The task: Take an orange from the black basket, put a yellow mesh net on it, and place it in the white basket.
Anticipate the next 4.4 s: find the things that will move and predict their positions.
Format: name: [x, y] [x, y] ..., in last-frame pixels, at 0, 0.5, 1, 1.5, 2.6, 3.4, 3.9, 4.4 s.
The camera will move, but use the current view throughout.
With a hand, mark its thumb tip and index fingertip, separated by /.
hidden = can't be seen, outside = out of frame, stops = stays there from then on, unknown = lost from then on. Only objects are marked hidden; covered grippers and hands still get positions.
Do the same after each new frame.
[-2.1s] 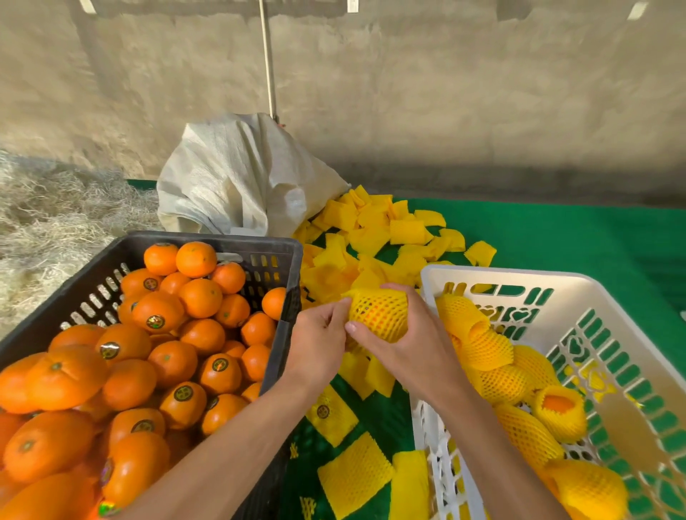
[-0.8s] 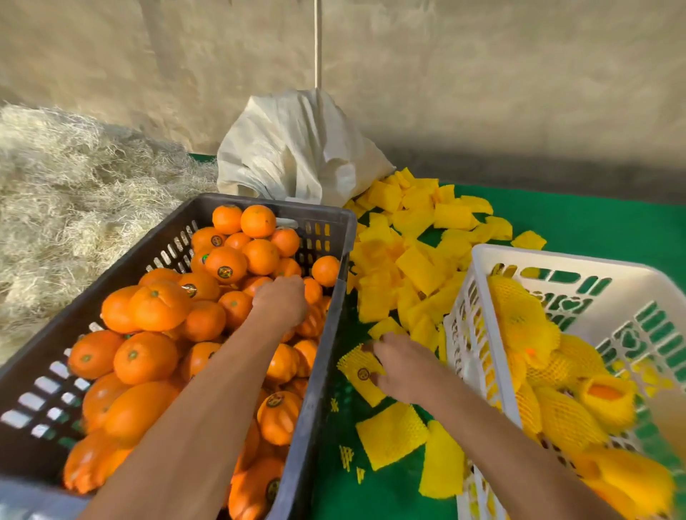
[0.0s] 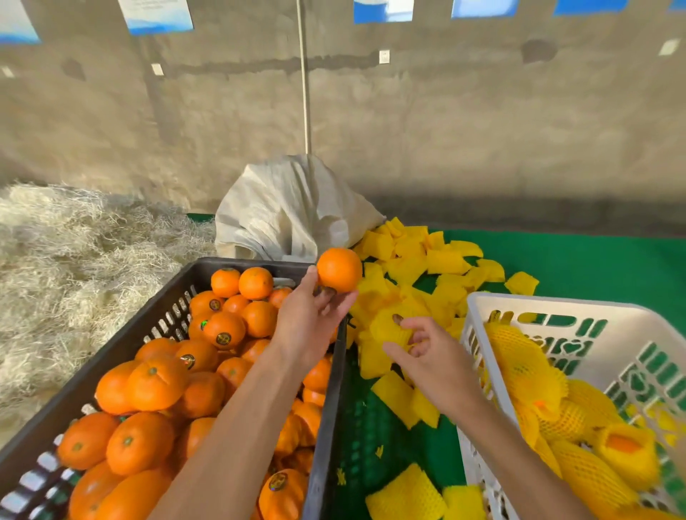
orange: [339, 269] [391, 318] [392, 317] [407, 328] [427, 339] [426, 333] [539, 332] [600, 371]
yellow mesh net with sticker: [392, 328] [428, 327] [405, 317] [414, 328] [428, 339] [427, 333] [539, 332] [600, 371]
left hand: [318, 271]/[329, 272] [402, 312]/[390, 294] [398, 323]/[390, 296] [391, 325]/[393, 306] [406, 316]/[440, 322] [401, 300]/[417, 319] [332, 332]/[325, 317] [317, 378]/[311, 349]
right hand: [384, 341]/[399, 323] [430, 324]/[435, 327] [428, 322]/[418, 308] [428, 328]/[413, 323] [456, 318]/[447, 316] [412, 345]/[437, 309] [490, 339]/[521, 318] [430, 493]/[429, 458]

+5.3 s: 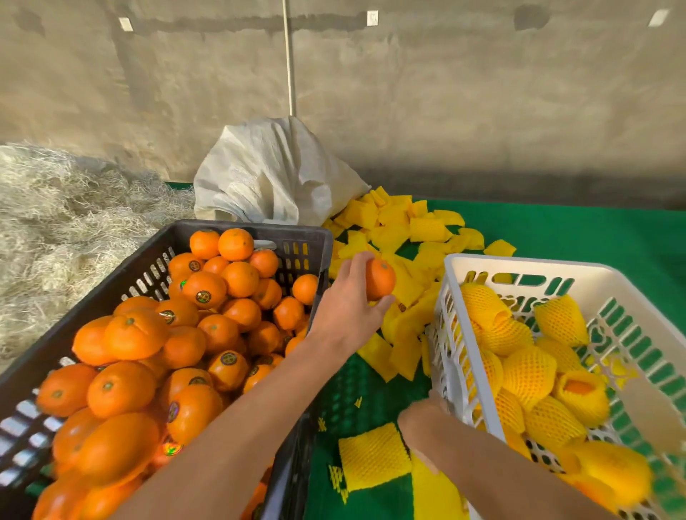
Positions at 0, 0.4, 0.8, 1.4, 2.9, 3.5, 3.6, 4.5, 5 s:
orange: [376, 278] [380, 284] [370, 274] [367, 286] [392, 291] [375, 275] [380, 276] [499, 295] [509, 339]
yellow mesh net: [436, 490] [413, 494] [406, 298] [397, 294] [396, 292] [376, 276] [381, 275] [499, 295] [509, 339]
left hand: [395, 295]/[374, 254] [399, 302]/[376, 259] [386, 276]/[366, 248] [383, 272]/[368, 267] [369, 278]/[394, 283] [354, 260]/[389, 271] [353, 258]/[384, 269] [320, 261]/[323, 251] [289, 337]/[284, 335]
right hand: [431, 449]/[417, 424] [410, 462]/[417, 445] [416, 288]/[418, 291] [406, 291]/[396, 287] [417, 296]/[410, 283] [399, 305]/[409, 270] [424, 284]/[430, 259] [480, 304]/[522, 278] [403, 365]/[392, 336]

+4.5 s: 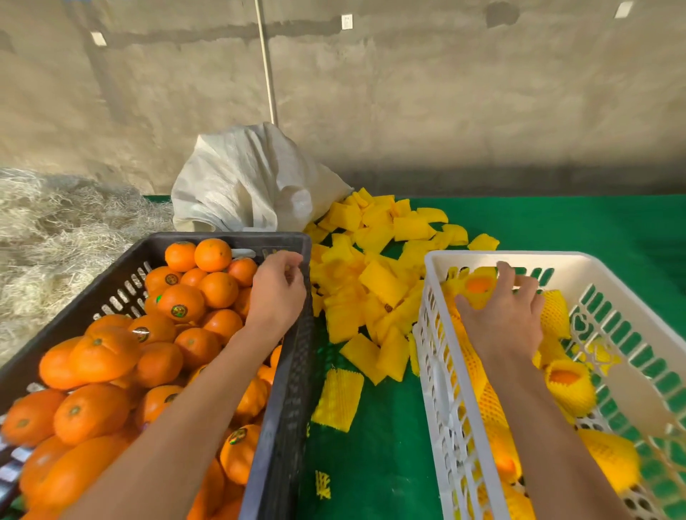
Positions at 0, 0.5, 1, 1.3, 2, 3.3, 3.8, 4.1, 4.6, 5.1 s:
orange: [479, 288] [490, 332] stops
yellow mesh net: [479, 288] [490, 332] stops
orange: hidden hidden hidden hidden [361, 282] [356, 287] [381, 304] [370, 278] [375, 277] [393, 282]
yellow mesh net: [393, 354] [393, 354] [391, 344] [392, 348] [392, 276] [378, 289] [382, 304] [371, 279] [375, 276] [394, 281]
left hand: [296, 266]/[299, 256] [272, 346]/[267, 343] [280, 358]/[268, 354] [288, 295]/[276, 277] [352, 259]/[352, 273] [357, 293]/[348, 274] [357, 301]/[383, 291] [346, 283]/[375, 280] [355, 259]/[369, 271] [375, 272]/[365, 265]
right hand: [460, 299]/[499, 270] [388, 366]/[376, 337] [393, 384]/[383, 367] [387, 394]/[382, 375] [396, 281]/[386, 282] [392, 295]/[388, 282] [406, 275]/[399, 277] [402, 297]/[394, 277] [387, 281]/[402, 253] [371, 298]/[412, 253]

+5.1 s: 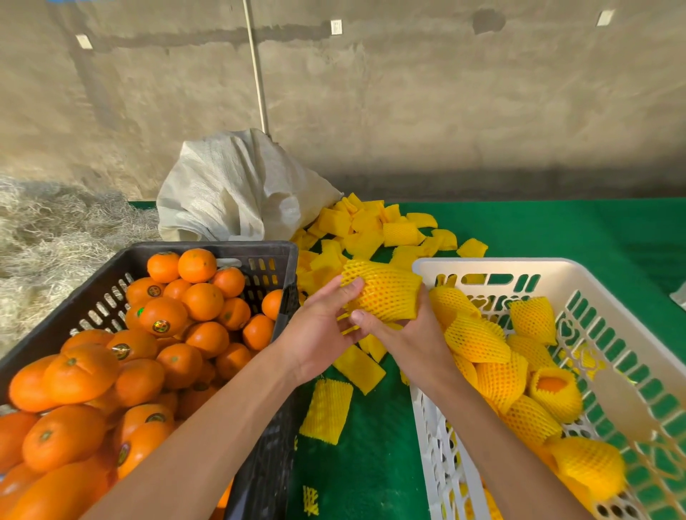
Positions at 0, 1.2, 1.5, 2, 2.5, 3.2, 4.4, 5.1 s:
orange: [381, 291] [446, 299] stops
yellow mesh net: [381, 291] [446, 299] stops
orange: [273, 305] [273, 305] [273, 305] [262, 296] [311, 250] [343, 300] [380, 313] [361, 299]
yellow mesh net: [359, 369] [359, 369] [359, 369] [351, 365] [365, 302] [384, 311] [385, 317] [361, 301]
left hand: [360, 284]/[351, 275] [273, 345]/[265, 318] [274, 346]/[272, 312] [275, 301]/[256, 278] [296, 235]/[307, 254] [339, 282]/[341, 271] [347, 292]/[375, 289] [335, 283]/[351, 281]
right hand: [356, 311]/[397, 263] [381, 365]/[376, 341] [377, 386]/[368, 354] [371, 392]/[363, 379] [370, 298]/[381, 320] [391, 304]/[392, 285] [398, 285]/[388, 290] [377, 329]/[375, 281]

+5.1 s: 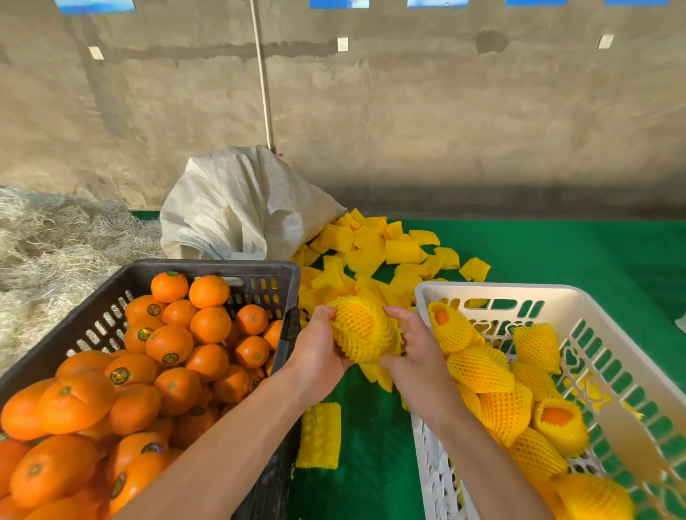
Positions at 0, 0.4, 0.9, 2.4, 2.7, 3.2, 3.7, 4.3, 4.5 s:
orange: [363, 328] [379, 316] [373, 317] [394, 342] [385, 337] [357, 346] [362, 349] [373, 333] [359, 329]
yellow mesh net: [363, 328] [379, 316] [373, 317] [394, 342] [385, 337] [357, 346] [364, 349] [374, 332] [359, 328]
left hand: [337, 309]/[354, 307] [366, 301]/[385, 316] [355, 305]/[376, 318] [379, 309]/[391, 341] [357, 308]/[370, 323] [328, 300]/[334, 329] [369, 328]/[388, 342] [343, 291]/[376, 316] [355, 298]/[364, 304]
right hand: [379, 358]/[378, 309] [394, 339]/[408, 291] [400, 317]/[399, 301] [366, 353]/[389, 312] [363, 353]/[394, 302] [362, 342]/[367, 309] [391, 321]/[378, 325] [399, 328]/[393, 321] [406, 315]/[400, 305]

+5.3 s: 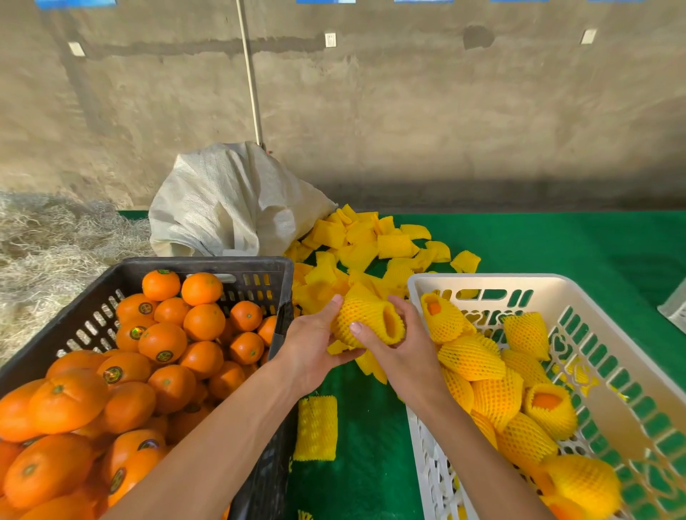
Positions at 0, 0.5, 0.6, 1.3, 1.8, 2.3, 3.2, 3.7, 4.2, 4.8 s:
orange: [366, 319] [364, 318] [374, 312] [400, 308] [487, 306] [509, 441] stops
yellow mesh net: [367, 319] [365, 319] [374, 313] [400, 308] [487, 306] [509, 441] stops
orange: [202, 289] [202, 289] [202, 289] [202, 289] [202, 289] [202, 289] [209, 289] [276, 264] [344, 301] [352, 291]
yellow mesh net: hidden hidden hidden hidden hidden hidden hidden [347, 302] [376, 314] [394, 324]
left hand: [342, 299]/[348, 305] [336, 309]/[352, 314] [340, 296]/[357, 305] [357, 301]/[371, 297] [361, 313]/[360, 312] [275, 264]/[279, 262] [224, 338]/[216, 303] [300, 259]/[272, 262] [327, 282]/[363, 304] [337, 277]/[370, 302]
right hand: [359, 327]/[389, 288] [337, 349]/[377, 292] [344, 341]/[385, 292] [379, 311]/[391, 291] [442, 307]/[513, 301] [340, 368]/[337, 353] [338, 371]/[325, 338] [341, 288]/[355, 294] [384, 302]/[374, 297] [394, 311]/[391, 311]

